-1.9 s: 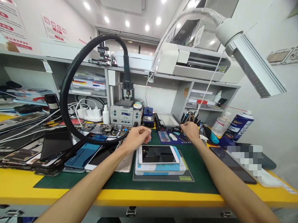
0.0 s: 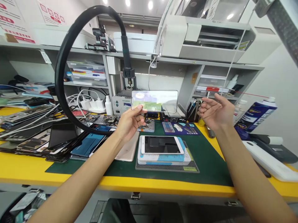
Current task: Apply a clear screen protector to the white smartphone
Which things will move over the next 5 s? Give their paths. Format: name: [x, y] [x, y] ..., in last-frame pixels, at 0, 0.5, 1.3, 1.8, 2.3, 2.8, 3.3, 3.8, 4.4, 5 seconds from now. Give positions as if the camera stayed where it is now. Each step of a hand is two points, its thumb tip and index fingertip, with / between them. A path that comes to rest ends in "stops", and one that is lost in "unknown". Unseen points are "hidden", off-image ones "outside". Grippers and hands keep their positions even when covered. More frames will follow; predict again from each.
clear glass screen protector: [155, 101] [167, 115] [166, 117] [164, 119] [160, 125] [159, 129] [161, 128] [163, 127] [163, 124] [166, 124]
left hand: [143, 106]/[143, 107] [153, 115]/[153, 115] [157, 119]/[155, 121] [146, 112]/[151, 114] [152, 130]/[150, 118] [155, 137]/[155, 121] [156, 137]/[156, 118] [158, 137]/[159, 117] [155, 133]/[156, 114] [157, 136]/[159, 113]
right hand: [213, 95]/[203, 100] [186, 108]/[170, 122] [181, 116]/[170, 124] [179, 124]/[170, 122] [176, 129]/[167, 122] [174, 134]/[165, 122] [172, 139]/[167, 123] [168, 139]/[167, 120] [180, 133]/[172, 107] [183, 128]/[172, 112]

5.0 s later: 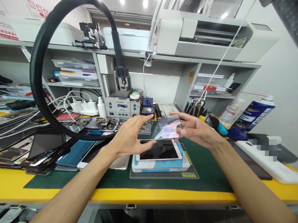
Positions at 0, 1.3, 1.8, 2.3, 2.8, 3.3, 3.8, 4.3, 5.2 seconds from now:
clear glass screen protector: [162, 127] [168, 130] [168, 130] [167, 128] [169, 127] [173, 125] [177, 123] stops
left hand: [153, 140]/[155, 116] [157, 144]/[158, 119] [156, 143]/[156, 119] [157, 142]/[155, 117] [159, 145]/[156, 118] [158, 143]/[154, 116] [157, 142]/[154, 116] stops
right hand: [180, 132]/[169, 114] [181, 116]/[170, 119] [181, 117]/[177, 117] [180, 139]/[166, 116] [171, 140]/[165, 117] [181, 125]/[174, 113] [187, 121]/[179, 109] [185, 122]/[177, 110] [194, 116]/[184, 107]

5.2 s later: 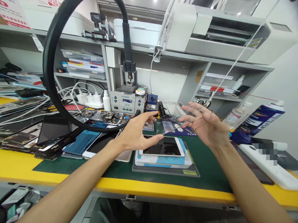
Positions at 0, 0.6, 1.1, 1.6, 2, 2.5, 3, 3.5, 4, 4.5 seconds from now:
right hand: [203, 114]/[191, 105] [201, 115]/[191, 105] [204, 113]/[190, 105] [205, 111]/[190, 104] stops

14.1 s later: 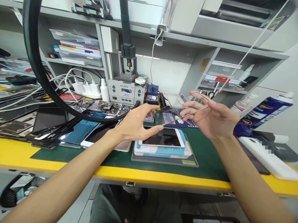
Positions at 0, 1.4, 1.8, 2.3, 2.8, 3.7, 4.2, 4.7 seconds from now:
left hand: [161, 127]/[160, 107] [161, 127]/[160, 108] [161, 127]/[160, 108] [161, 128]/[160, 109] [161, 128]/[160, 109] [162, 128]/[160, 109] [160, 127]/[160, 108] [157, 122]/[156, 104]

